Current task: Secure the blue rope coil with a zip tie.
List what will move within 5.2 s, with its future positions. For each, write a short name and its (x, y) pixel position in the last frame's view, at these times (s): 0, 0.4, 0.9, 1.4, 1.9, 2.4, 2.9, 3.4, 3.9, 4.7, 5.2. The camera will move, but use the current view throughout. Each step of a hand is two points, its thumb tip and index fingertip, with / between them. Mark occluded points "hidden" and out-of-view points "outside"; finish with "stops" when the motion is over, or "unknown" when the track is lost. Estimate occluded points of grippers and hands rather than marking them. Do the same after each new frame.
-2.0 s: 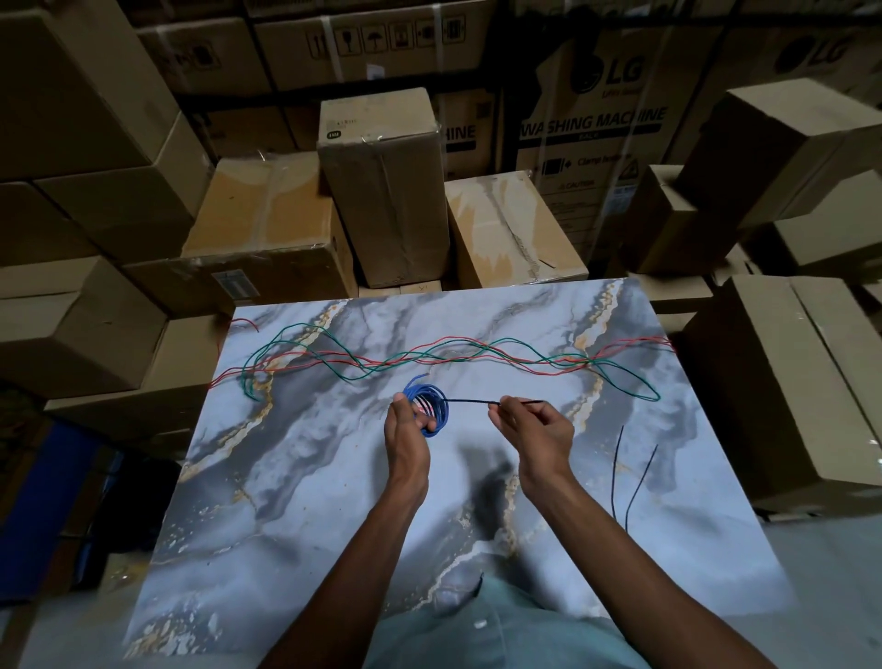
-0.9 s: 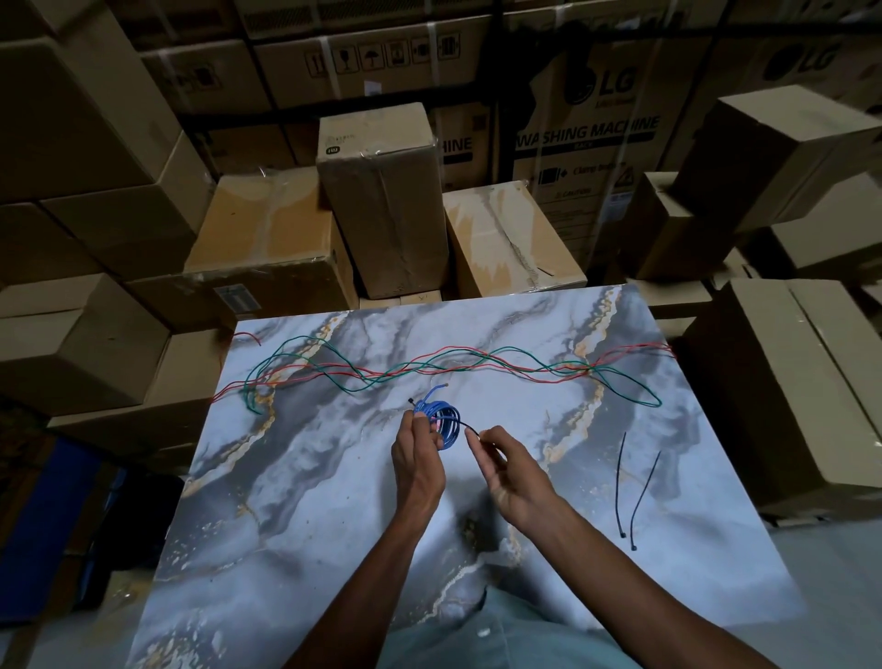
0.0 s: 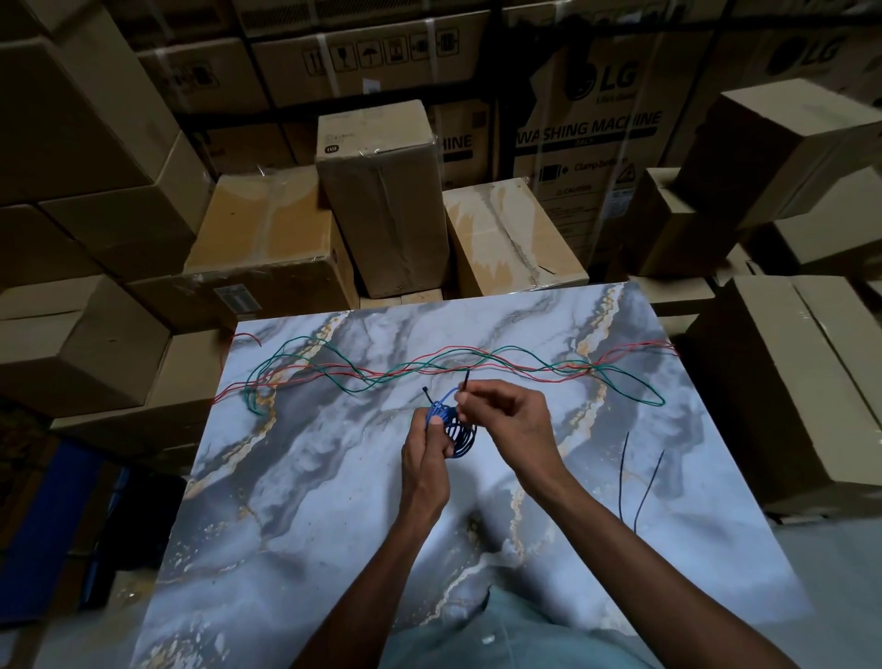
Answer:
blue rope coil: (453, 430) (464, 432) (466, 432) (469, 434) (470, 435) (472, 445) (473, 456) (469, 459) (464, 462) stops
black zip tie: (459, 400) (449, 398) (454, 398) (456, 398) (458, 400) (468, 411) (477, 426) (475, 430) (474, 430) (477, 427) (475, 436)
left hand: (436, 414)/(452, 416) (449, 421)/(463, 431) (451, 423)/(465, 429) (452, 423)/(465, 430) (454, 424)/(469, 427) (460, 431)/(471, 438) (464, 442)/(472, 448) (460, 444)/(467, 453) (454, 444)/(465, 447) (455, 444)/(467, 444) (464, 438)/(463, 450)
right hand: (461, 401)/(461, 391) (466, 385)/(478, 405) (470, 394)/(465, 399) (469, 390)/(463, 387) (472, 390)/(467, 388) (482, 402)/(476, 401) (484, 425)/(466, 396) (483, 429)/(481, 420) (471, 441)/(471, 417) (480, 443)/(477, 415) (480, 446)/(486, 430)

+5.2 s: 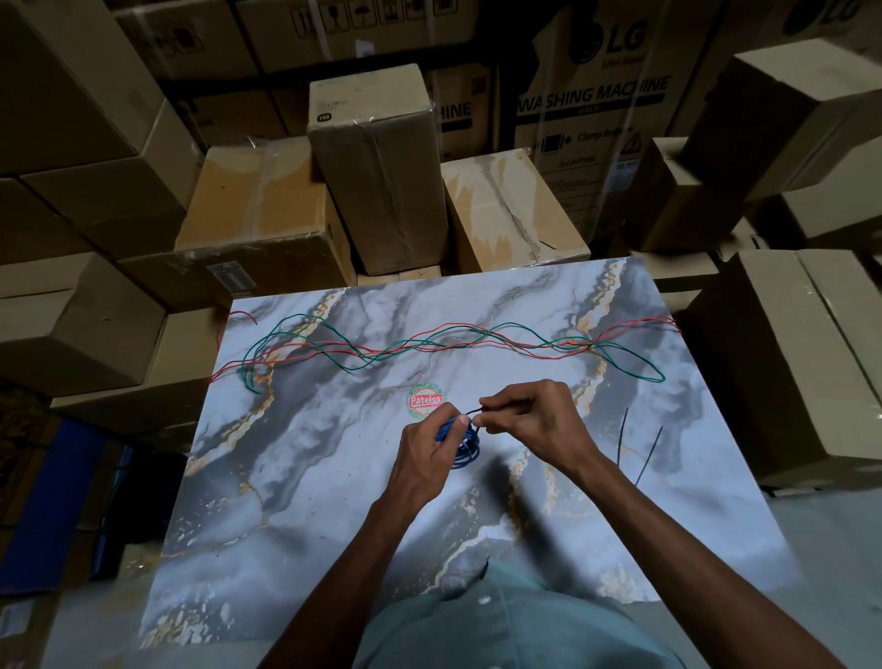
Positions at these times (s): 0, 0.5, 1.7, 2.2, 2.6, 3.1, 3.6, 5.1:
blue rope coil: (463, 443) (460, 445) (463, 446) (460, 448) (448, 427) (458, 437) (453, 435) (458, 457)
black zip tie: (474, 412) (467, 408) (472, 411) (474, 405) (458, 406) (467, 372) (475, 375) (484, 388)
left hand: (462, 415)/(462, 427) (455, 417)/(458, 430) (460, 417)/(460, 435) (446, 410)/(454, 433) (426, 399)/(442, 412) (437, 390)/(453, 413) (443, 398)/(442, 421) (456, 420)/(446, 439)
right hand: (479, 422)/(484, 407) (468, 424)/(473, 401) (481, 403)/(473, 406) (488, 385)/(487, 396) (469, 416)/(463, 427) (451, 405)/(453, 406) (460, 389)/(466, 397) (475, 391)/(481, 406)

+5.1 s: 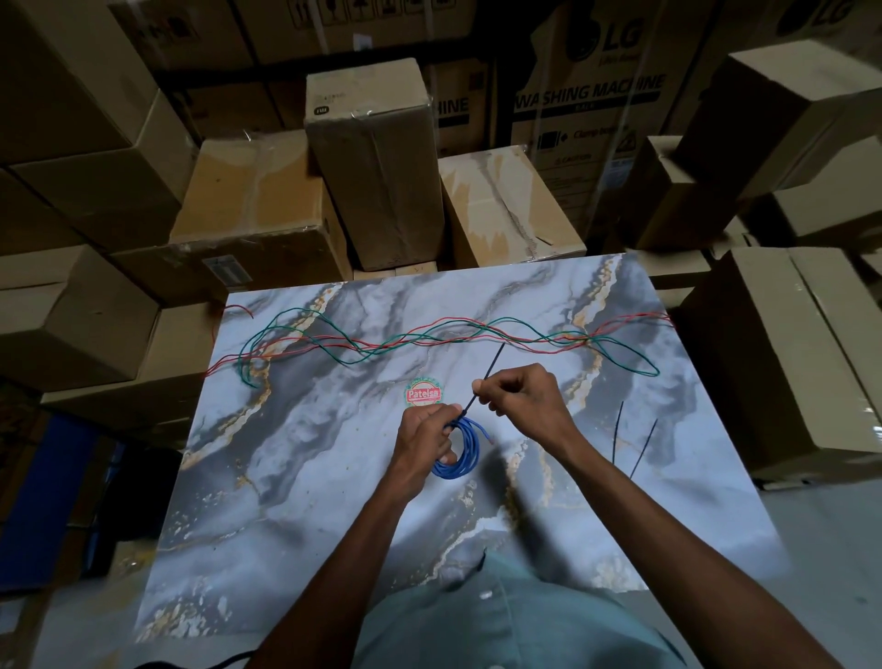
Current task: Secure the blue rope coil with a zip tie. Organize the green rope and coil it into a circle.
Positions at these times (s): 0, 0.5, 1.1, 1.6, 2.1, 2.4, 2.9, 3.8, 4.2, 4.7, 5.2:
blue rope coil: (458, 448) (455, 449) (455, 435) (376, 463) (323, 461) (333, 469) (324, 462) stops
black zip tie: (482, 381) (477, 391) (457, 368) (380, 407) (324, 414) (320, 405) (323, 412) stops
green rope: (441, 335) (441, 335) (441, 335) (441, 335) (441, 335) (441, 335) (465, 345) (409, 317) (432, 323) (429, 386) (425, 397)
left hand: (455, 411)/(446, 430) (448, 413)/(447, 427) (444, 409)/(446, 421) (323, 436)/(334, 446) (295, 459)/(310, 456) (325, 430)/(342, 432) (387, 394)/(403, 395) (359, 340)/(392, 348) (317, 300)/(342, 297) (276, 277)/(292, 291) (378, 370)/(371, 387)
right hand: (475, 382)/(480, 398) (464, 400)/(465, 417) (462, 437)/(469, 426) (383, 464)/(396, 466) (337, 454)/(346, 466) (380, 420)/(388, 445) (451, 343)/(455, 354) (373, 297)/(391, 309) (396, 317)/(406, 333) (457, 368)/(481, 389) (441, 357)/(413, 342)

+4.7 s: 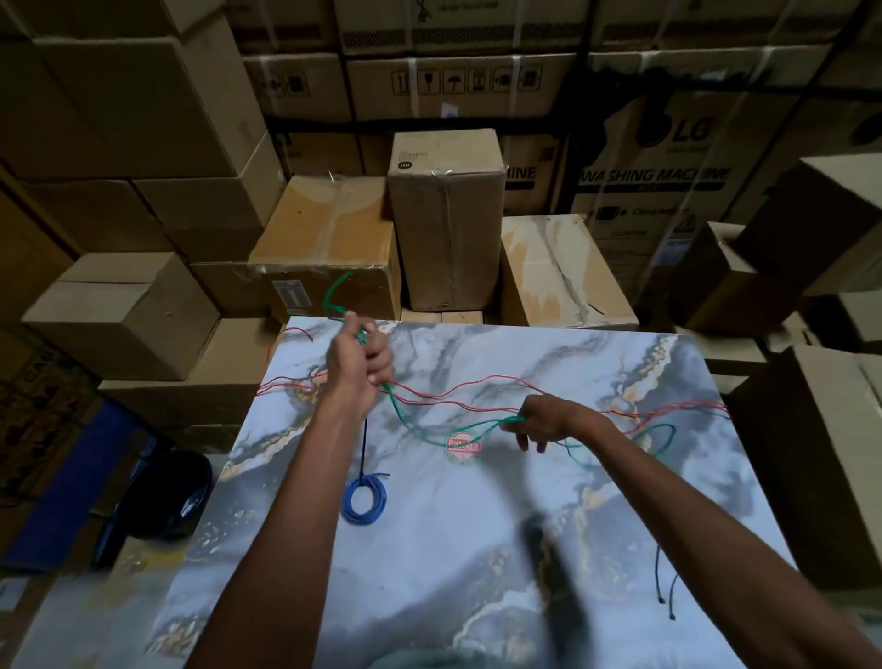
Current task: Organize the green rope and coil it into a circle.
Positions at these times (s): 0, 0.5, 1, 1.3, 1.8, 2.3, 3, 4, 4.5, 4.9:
green rope: (462, 436) (456, 447) (477, 504) (489, 499) (524, 464) (515, 470) (513, 465) (505, 469) (517, 469) (517, 501)
left hand: (355, 315)/(369, 331) (430, 417)/(424, 434) (457, 424)/(470, 453) (473, 432)/(479, 440) (435, 403)/(441, 393) (395, 415)/(382, 433) (422, 390)/(409, 420) (406, 352)/(426, 360) (383, 344)/(395, 332) (381, 340)/(384, 318)
right hand: (505, 427)/(527, 453) (493, 413)/(466, 394) (429, 401)/(437, 427) (462, 372)/(453, 384) (473, 387)/(470, 406) (510, 354)/(531, 360) (476, 366)/(496, 373) (477, 345)/(451, 350) (463, 392)/(461, 405) (449, 440)/(436, 441)

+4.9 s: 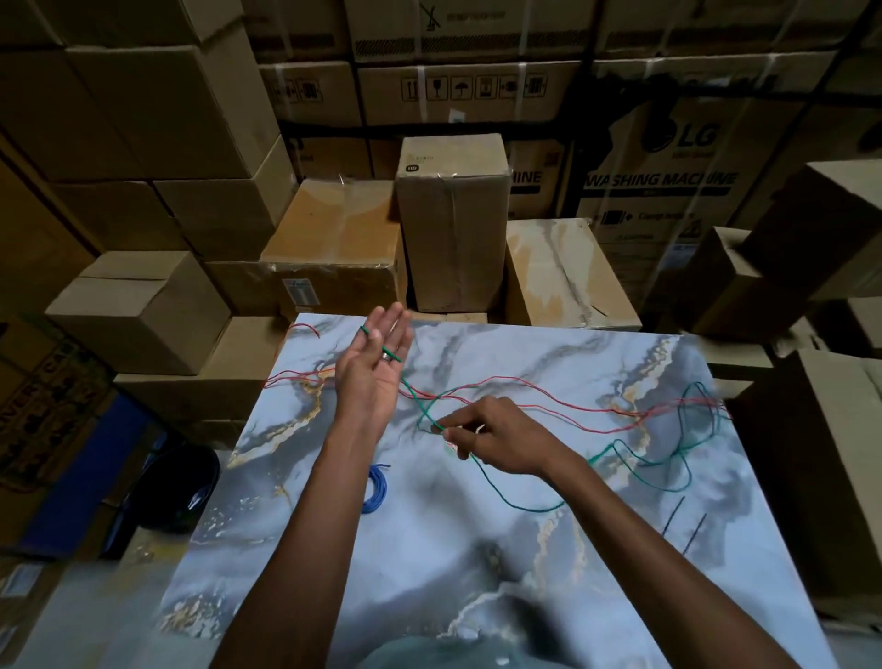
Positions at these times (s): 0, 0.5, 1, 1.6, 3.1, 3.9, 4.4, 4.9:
green rope: (517, 497) (528, 463) (543, 450) (525, 445) (527, 408) (495, 387) (499, 396) (481, 418)
left hand: (383, 331)/(386, 310) (461, 406)/(475, 427) (389, 345)/(381, 352) (426, 358)/(421, 364) (426, 365)/(423, 380) (460, 458)/(444, 477) (406, 449)/(391, 453) (455, 378)/(437, 403)
right hand: (447, 428)/(434, 429) (474, 382)/(495, 380) (527, 422)/(532, 418) (455, 373)/(454, 349) (504, 380)/(530, 377) (520, 336)/(506, 353) (568, 407)/(567, 407) (451, 359)/(458, 406)

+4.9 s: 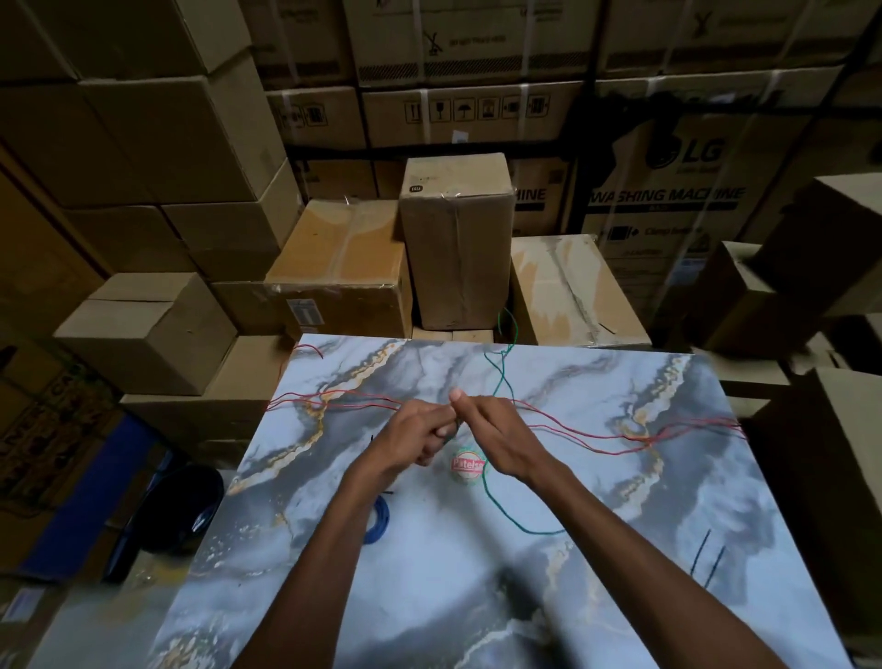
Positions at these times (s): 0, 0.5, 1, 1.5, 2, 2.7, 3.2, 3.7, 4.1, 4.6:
green rope: (485, 448) (477, 391) (443, 435) (498, 413) (471, 393) (468, 400) (464, 426) (445, 391) (452, 405) (426, 371)
left hand: (457, 407)/(439, 434) (400, 361)/(410, 364) (367, 355)/(383, 337) (454, 421)/(469, 451) (403, 373)/(402, 392) (324, 433)/(306, 457) (328, 435)/(321, 449) (427, 354)/(421, 388) (434, 387)/(439, 403) (372, 344)/(385, 335)
right hand: (453, 387)/(461, 434) (482, 385)/(484, 410) (461, 452)/(447, 444) (484, 402)/(504, 394) (521, 411)/(537, 402) (612, 357)/(603, 359) (584, 405)/(574, 412) (462, 347)/(449, 377) (482, 353)/(504, 378) (489, 396)/(483, 414)

